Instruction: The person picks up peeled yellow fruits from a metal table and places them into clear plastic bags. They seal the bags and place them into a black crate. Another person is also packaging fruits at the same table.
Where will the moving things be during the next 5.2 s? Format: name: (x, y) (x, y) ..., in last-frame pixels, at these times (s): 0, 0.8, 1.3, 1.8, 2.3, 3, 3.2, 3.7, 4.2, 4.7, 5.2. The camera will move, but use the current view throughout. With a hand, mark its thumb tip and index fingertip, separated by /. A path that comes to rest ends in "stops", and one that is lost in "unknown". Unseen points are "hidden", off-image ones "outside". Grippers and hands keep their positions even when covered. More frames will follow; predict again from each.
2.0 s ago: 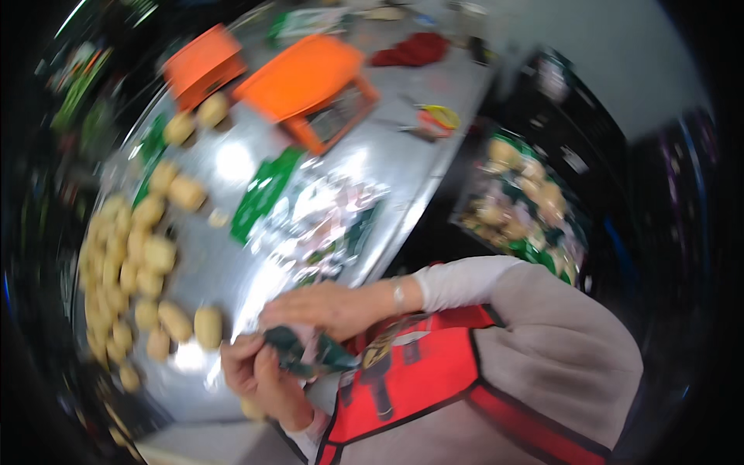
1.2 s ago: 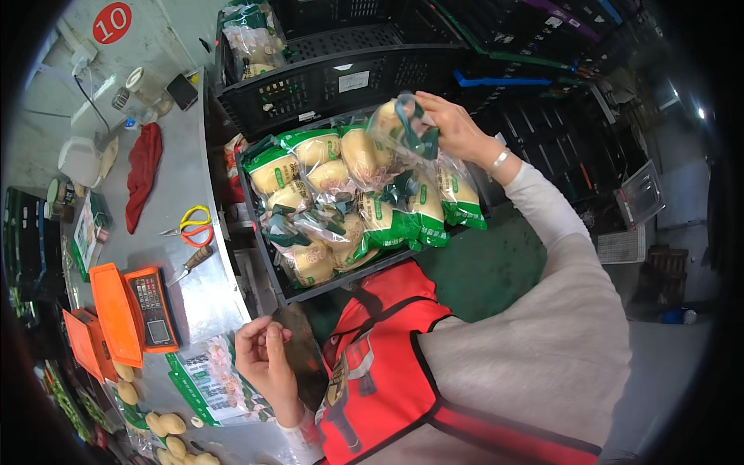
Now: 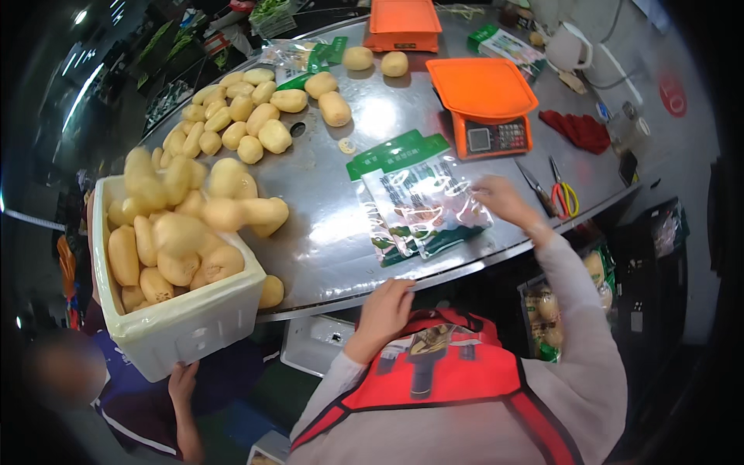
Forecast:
oval peeled lotus root: hidden (363, 197) (363, 197) (363, 197) (363, 197) (380, 207) (378, 220) (324, 244) (335, 239) stops
round peeled lotus root: hidden (467, 255) (467, 255) (467, 255) (467, 255) (459, 248) (457, 244) (399, 142) (394, 113) stops
thick peeled lotus root: hidden hidden hidden hidden hidden hidden hidden hidden (294, 268) (278, 275) (300, 292)
left hand: (410, 294)/(412, 283) (417, 279)/(400, 236) (455, 272)/(447, 234) (384, 248)/(365, 230) (343, 234)/(311, 230) (385, 230)/(381, 196) (378, 243)/(376, 208) (327, 266)/(313, 244) (308, 280)/(268, 273) (294, 282)/(256, 279) (315, 309)/(278, 297)
right hand: (474, 195)/(473, 189) (358, 152)/(358, 126) (352, 146)/(351, 136) (349, 143)/(342, 136) (384, 138)/(385, 120) (454, 275)/(447, 228) (453, 261)/(454, 217) (398, 155)/(392, 122) (400, 130)/(384, 107) (447, 253)/(434, 229) (457, 225)/(444, 213)

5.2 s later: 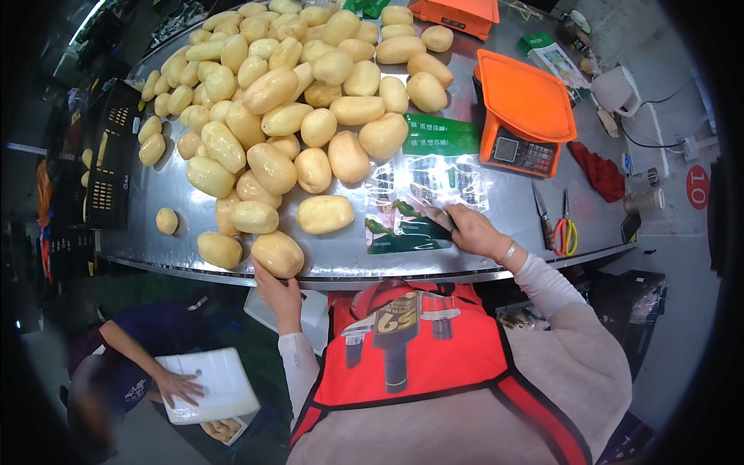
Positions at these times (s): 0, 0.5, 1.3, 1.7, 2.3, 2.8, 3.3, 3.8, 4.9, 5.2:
green-trimmed plastic produce bag: (428, 186) (425, 184) (382, 207) (275, 175) (279, 218) (269, 198) (267, 188) (260, 188) (257, 193) (263, 195)
long peeled lotus root: (273, 90) (273, 90) (273, 90) (273, 90) (273, 90) (250, 95) (206, 106) (200, 110) stops
left hand: (289, 276)/(253, 257) (357, 257)/(337, 231) (363, 245)/(352, 227) (325, 296)/(317, 274) (325, 261)/(324, 225) (296, 236)/(298, 209) (287, 223)/(291, 201) (288, 220)/(290, 198) (285, 235)/(287, 208) (284, 238)/(283, 211)
right hand: (456, 228)/(447, 212) (465, 220)/(465, 212) (372, 244)/(382, 220) (344, 225)/(338, 190) (296, 111)/(314, 96) (249, 85)/(278, 72) (202, 102)/(224, 81) (321, 101)/(317, 96) (336, 106)/(322, 81) (341, 66)/(334, 69)

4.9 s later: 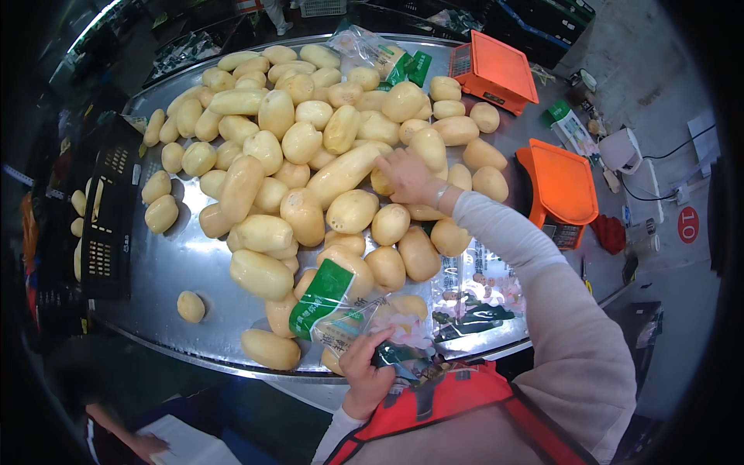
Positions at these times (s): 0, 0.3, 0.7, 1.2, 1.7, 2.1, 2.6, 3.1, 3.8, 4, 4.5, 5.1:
green-trimmed plastic produce bag: (360, 320) (375, 325) (440, 338) (487, 330) (499, 316) (458, 337) (332, 384) (326, 372) (341, 367) (335, 362) (336, 340) (327, 333)
brown-stained peeled lotus root: (387, 179) (424, 188) (501, 250) (575, 277) (575, 277) (531, 276) (386, 284) (20, 228) hidden hidden hidden hidden
plump peeled lotus root: (346, 270) (346, 270) (346, 270) (346, 270) (346, 270) (346, 270) (346, 270) (346, 270) (347, 256) (377, 242) (416, 162) (425, 165)
left hand: (384, 351)/(391, 329) (391, 358)/(398, 338) (434, 393)/(436, 385) (465, 366)/(484, 351) (476, 354)/(495, 336) (448, 379)/(464, 361) (358, 412)/(345, 408) (345, 411)/(332, 403) (339, 392)/(328, 391) (341, 395)/(333, 388) (370, 371)/(365, 357) (371, 376)/(362, 356)
right hand: (393, 193)/(380, 165) (442, 174)/(420, 168) (525, 241)/(484, 214) (553, 302)/(578, 243) (583, 276)/(570, 250) (551, 263)/(523, 246) (377, 258)/(365, 272) (135, 271)/(126, 246) (349, 283)/(346, 233) (384, 258)/(368, 216) (405, 183)/(404, 151) (308, 235)/(285, 185)

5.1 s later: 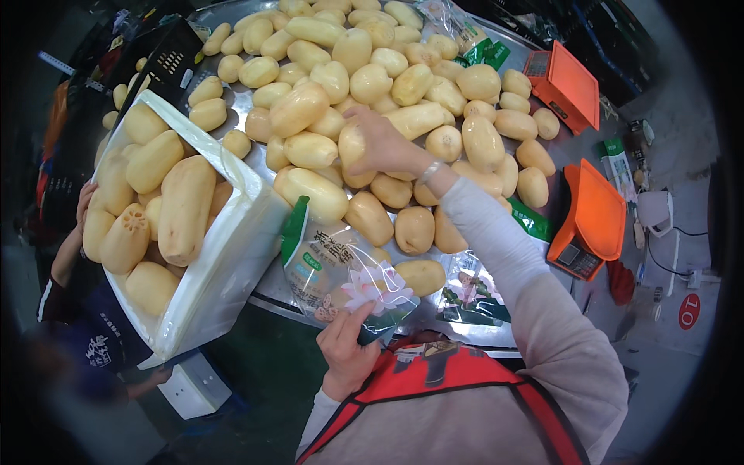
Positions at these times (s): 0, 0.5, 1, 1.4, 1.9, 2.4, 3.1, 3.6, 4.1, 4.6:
green-trimmed plastic produce bag: (343, 270) (384, 283) (430, 288) (463, 287) (449, 287) (459, 251) (469, 250) (480, 253) (504, 259) (493, 296)
large peeled lotus root: (356, 153) (521, 204) (596, 216) (602, 217) (604, 218) (599, 230) (507, 308) (489, 280) (507, 256) (490, 276)
left hand: (370, 328)/(371, 303) (386, 337)/(399, 324) (399, 339)/(417, 323) (426, 331)/(450, 307) (417, 320)/(438, 296) (452, 284)/(463, 257) (486, 292)/(501, 263) (493, 318)/(513, 289) (513, 342)/(536, 320) (482, 382)/(514, 373)
right hand: (352, 170)/(345, 116) (564, 208)/(512, 163) (582, 230)/(606, 203) (594, 219)/(620, 200) (610, 235)/(626, 220) (611, 245)/(599, 223) (521, 303)/(496, 294) (515, 291)/(494, 291) (494, 297)/(513, 266) (491, 311)/(486, 286)

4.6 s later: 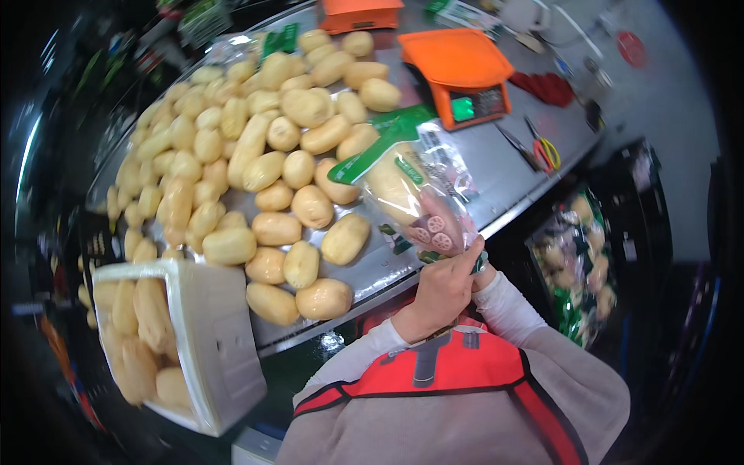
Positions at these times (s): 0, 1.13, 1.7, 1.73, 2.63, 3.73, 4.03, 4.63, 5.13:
green-trimmed plastic produce bag: hidden (618, 314) (618, 314) (618, 314) (596, 308) (596, 307) hidden hidden hidden
green-trimmed plastic produce bag: (407, 198) (654, 320) (615, 297) (614, 297) (626, 300) (598, 298) (612, 299) hidden hidden
green-trimmed plastic produce bag: (432, 157) (432, 157) (432, 157) (432, 157) (432, 157) (432, 157) (432, 157) (432, 157) (416, 170)
large peeled lotus root: (398, 186) (636, 295) (608, 289) (608, 289) (613, 289) (592, 279) hidden hidden hidden
left hand: (466, 271)/(481, 239) (615, 350)/(633, 342) (574, 336)/(584, 330) (573, 337)/(583, 332) (604, 305)/(618, 285) (579, 325)/(589, 320) (482, 297)/(489, 289) (346, 312)/(304, 310) (358, 299)/(341, 289)
right hand: (424, 210)/(410, 197) (624, 320)/(627, 312) (591, 306)/(592, 306) (589, 308)/(593, 306) (602, 306)/(599, 307) (600, 315)/(606, 309) (593, 238)/(595, 226) (367, 249)/(344, 224) (457, 210)/(448, 200)

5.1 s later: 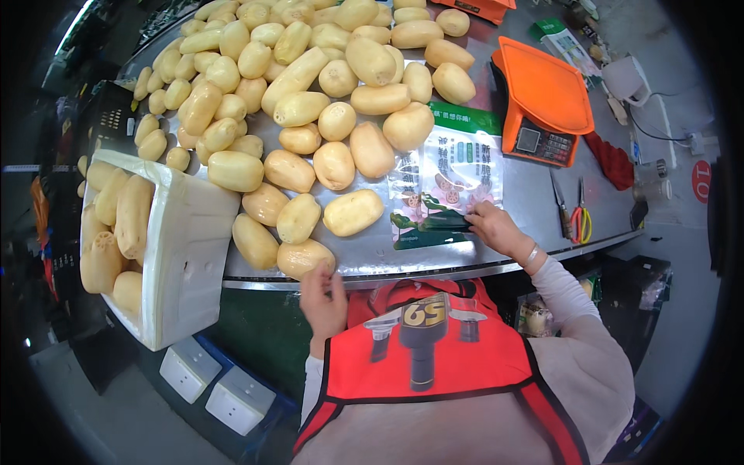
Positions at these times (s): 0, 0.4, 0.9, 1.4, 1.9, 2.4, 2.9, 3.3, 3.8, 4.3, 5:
green-trimmed plastic produce bag: (453, 174) (447, 177) (460, 189) (425, 193) (154, 269) (152, 277) (329, 161) (358, 168) (375, 174) (357, 183) (310, 147)
thick peeled lotus root: (306, 259) (306, 259) (306, 259) (306, 259) (306, 259) (316, 267) (435, 224) (516, 173) (551, 97) stops
left hand: (339, 278)/(326, 262) (435, 259)/(434, 244) (485, 220)/(481, 213) (417, 246)/(410, 228) (192, 311)/(187, 302) (197, 318)/(186, 309) (351, 196)/(363, 173) (362, 204)/(377, 172) (361, 232)/(378, 200) (320, 230)/(333, 194) (331, 204)/(335, 159)
right hand: (473, 232)/(469, 219) (472, 225)/(484, 212) (462, 216)/(477, 229) (437, 261)/(451, 261) (337, 269)/(331, 242) (318, 258)/(313, 253) (476, 234)/(417, 195) (533, 178)/(517, 151) (546, 98)/(568, 90) (608, 116)/(604, 107) (551, 96)/(555, 81)

